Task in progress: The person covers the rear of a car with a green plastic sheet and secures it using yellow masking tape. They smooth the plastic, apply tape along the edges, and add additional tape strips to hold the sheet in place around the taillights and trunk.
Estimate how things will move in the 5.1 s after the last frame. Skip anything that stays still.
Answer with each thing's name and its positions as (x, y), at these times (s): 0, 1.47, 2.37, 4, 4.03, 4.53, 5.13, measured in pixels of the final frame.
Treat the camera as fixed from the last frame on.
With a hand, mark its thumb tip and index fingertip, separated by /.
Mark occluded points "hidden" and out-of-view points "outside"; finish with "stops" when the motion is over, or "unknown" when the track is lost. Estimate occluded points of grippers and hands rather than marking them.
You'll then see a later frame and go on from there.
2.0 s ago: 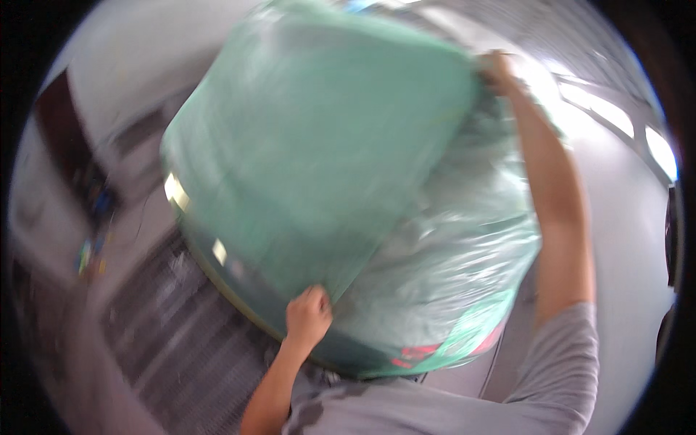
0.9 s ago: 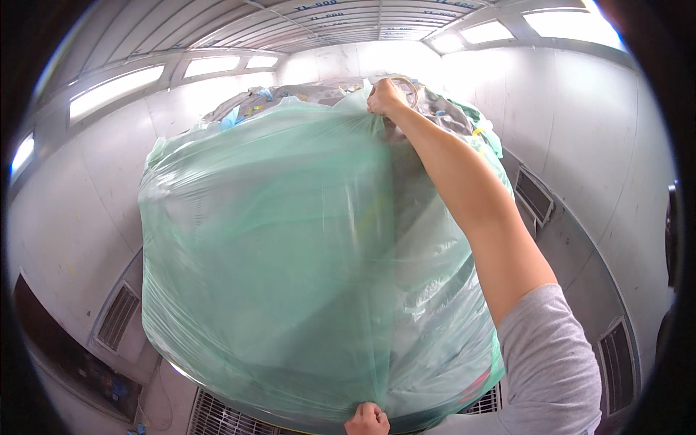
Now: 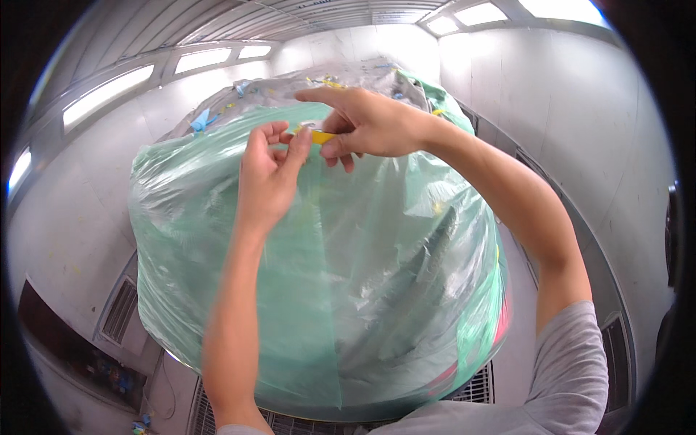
green plastic sheet: (288, 266) (288, 266) (288, 266) (288, 266) (288, 266) (288, 266) (170, 304)
yellow masking tape roll: (323, 138) hidden (379, 411) (378, 423) (373, 424) (282, 418) (254, 402)
left hand: (300, 125)/(291, 130) (350, 184)/(311, 149) (339, 399)/(334, 404) (306, 397)/(300, 398) (292, 392)/(287, 393) (228, 360)/(233, 367) (173, 348)/(177, 349)
right hand: (326, 151)/(300, 97) (453, 188)/(438, 170) (372, 412)/(367, 397) (374, 427)/(375, 414) (369, 429)/(369, 416) (276, 421)/(277, 413) (246, 406)/(251, 403)

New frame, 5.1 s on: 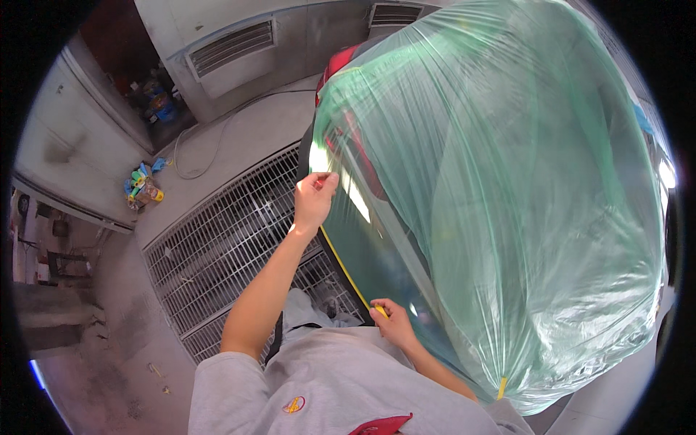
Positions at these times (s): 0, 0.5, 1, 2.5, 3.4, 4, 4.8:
green plastic sheet: (484, 185) (491, 182) (451, 221) stops
yellow masking tape roll: (381, 312) (350, 260) (337, 193) (365, 201) (415, 273) (446, 338) (458, 386)
left hand: (337, 176)/(336, 178) (373, 156)/(358, 125) (332, 186)/(330, 189) (353, 127)/(341, 103) (378, 206)/(384, 164) (376, 252)/(408, 226) (399, 289)/(433, 295)
right hand: (369, 312)/(370, 306) (346, 259)/(350, 248) (331, 193)/(351, 180) (372, 174)/(374, 186) (413, 242)/(412, 260) (443, 327)/(441, 330) (457, 376)/(462, 369)

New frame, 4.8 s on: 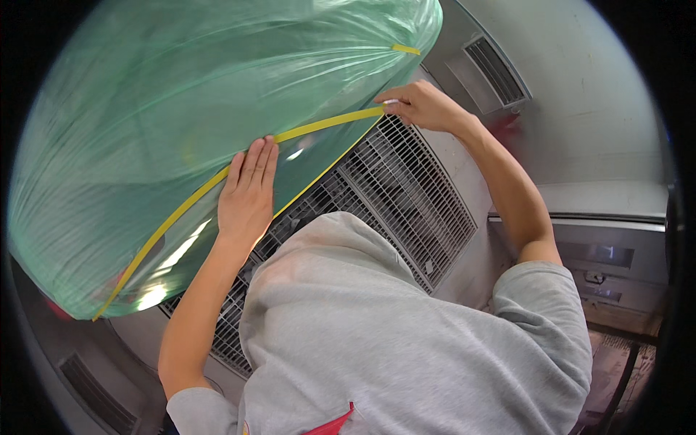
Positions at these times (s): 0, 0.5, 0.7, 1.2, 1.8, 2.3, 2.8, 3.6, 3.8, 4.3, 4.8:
yellow masking tape roll: (396, 105) (367, 81) (362, 99) (345, 160) (294, 153) (290, 155) (303, 236) (140, 338) (106, 354) (65, 346) (35, 315)
left hand: (267, 187)/(271, 145) (330, 139)/(339, 100) (339, 126)/(351, 92) (331, 150)/(317, 159) (185, 189)/(182, 214) (267, 180)/(249, 144) (214, 235)/(165, 225) (122, 337)/(124, 329) (104, 350)/(99, 348) (54, 349)/(52, 354) (33, 303)/(35, 298)
right hand: (381, 107)/(372, 99) (356, 82)/(364, 82) (362, 82)/(368, 85) (338, 163)/(319, 130) (247, 158)/(273, 157) (262, 143)/(282, 154) (297, 222)/(287, 220) (144, 347)/(131, 332) (110, 361)/(90, 336) (66, 345)/(63, 338) (38, 310)/(41, 308)

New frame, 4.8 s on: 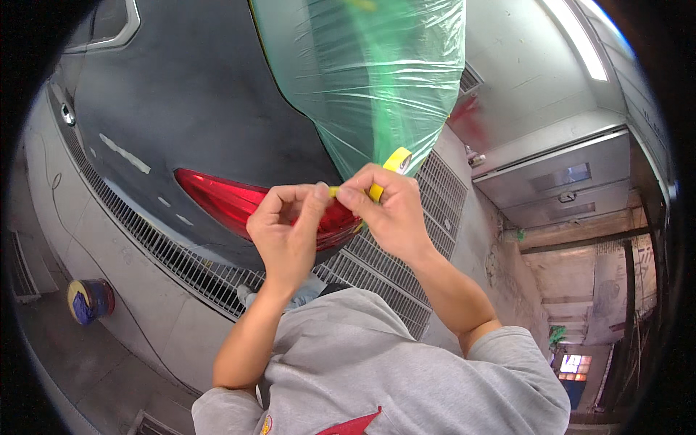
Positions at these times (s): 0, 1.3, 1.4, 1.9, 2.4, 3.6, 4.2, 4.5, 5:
yellow masking tape roll: (391, 172) (392, 96) (389, 95) (414, 93) (443, 137) (405, 233) (391, 168) (385, 165) (401, 160)
left hand: (319, 189)/(313, 188) (342, 183)/(335, 139) (348, 188)/(337, 143) (345, 186)/(341, 150) (361, 216)/(366, 176) (354, 243)/(344, 250) (338, 194)/(333, 197) (350, 201)/(351, 187) (353, 223)/(358, 187)
right hand: (341, 194)/(345, 192) (330, 127)/(356, 127) (332, 128)/(362, 128) (352, 116)/(380, 115) (384, 140)/(393, 142) (379, 249)/(372, 241) (356, 192)/(366, 196) (354, 190)/(365, 193) (368, 184)/(377, 185)

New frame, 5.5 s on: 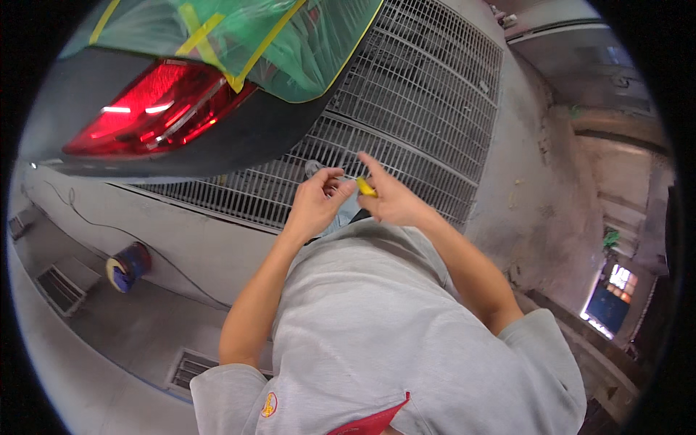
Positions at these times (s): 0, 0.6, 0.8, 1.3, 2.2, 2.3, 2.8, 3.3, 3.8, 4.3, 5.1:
yellow masking tape roll: (367, 188) (341, 92) (321, 72) (331, 63) (347, 46) (345, 42) (352, 45) (379, 78) (363, 51) (356, 37) (416, 78)
left hand: (348, 181)/(341, 178) (293, 105)/(290, 112) (281, 94)/(276, 97) (282, 83)/(284, 103) (306, 69)/(311, 73) (311, 64)/(312, 69) (321, 37)/(322, 51) (371, 78)/(373, 86) (313, 90)/(315, 97) (338, 65)/(331, 72) (383, 71)/(371, 75)
right hand: (364, 196)/(364, 153) (331, 100)/(336, 99) (314, 79)/(326, 76) (316, 68)/(321, 67) (337, 50)/(339, 47) (331, 44)/(337, 44) (336, 29)/(336, 33) (375, 81)/(360, 70) (355, 54)/(356, 53) (345, 40)/(352, 39) (407, 71)/(404, 70)

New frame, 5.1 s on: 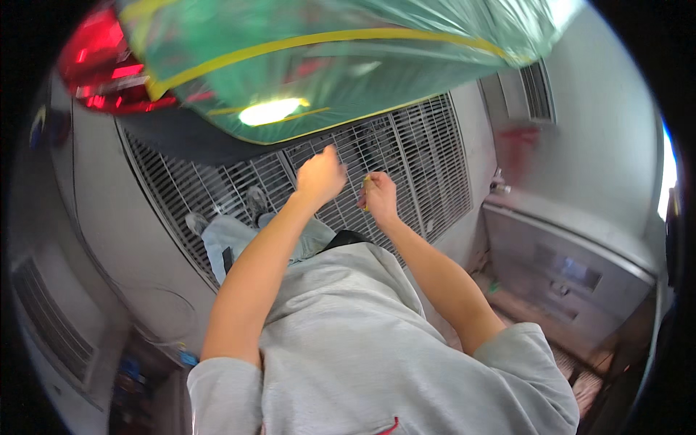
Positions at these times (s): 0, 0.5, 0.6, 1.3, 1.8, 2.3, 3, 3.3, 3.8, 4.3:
yellow masking tape roll: (368, 192) (373, 229) (382, 232) (440, 182) (460, 181) (485, 105) (478, 70) stops
left hand: (343, 165)/(330, 159) (348, 206)/(338, 203) (371, 213)/(358, 211) (400, 118)/(407, 106) (427, 113)/(427, 103) (484, 101)/(481, 99) (481, 54)/(483, 52) (486, 62)/(487, 61) (482, 62)/(475, 59) (493, 66)/(489, 61)
right hand: (366, 180)/(364, 177) (374, 229)/(374, 219) (382, 234)/(383, 219) (442, 181)/(440, 178) (463, 180)/(459, 179) (490, 102)/(481, 98) (477, 62)/(476, 62) (475, 59)/(477, 62) (475, 61)/(476, 62) (486, 74)/(477, 66)

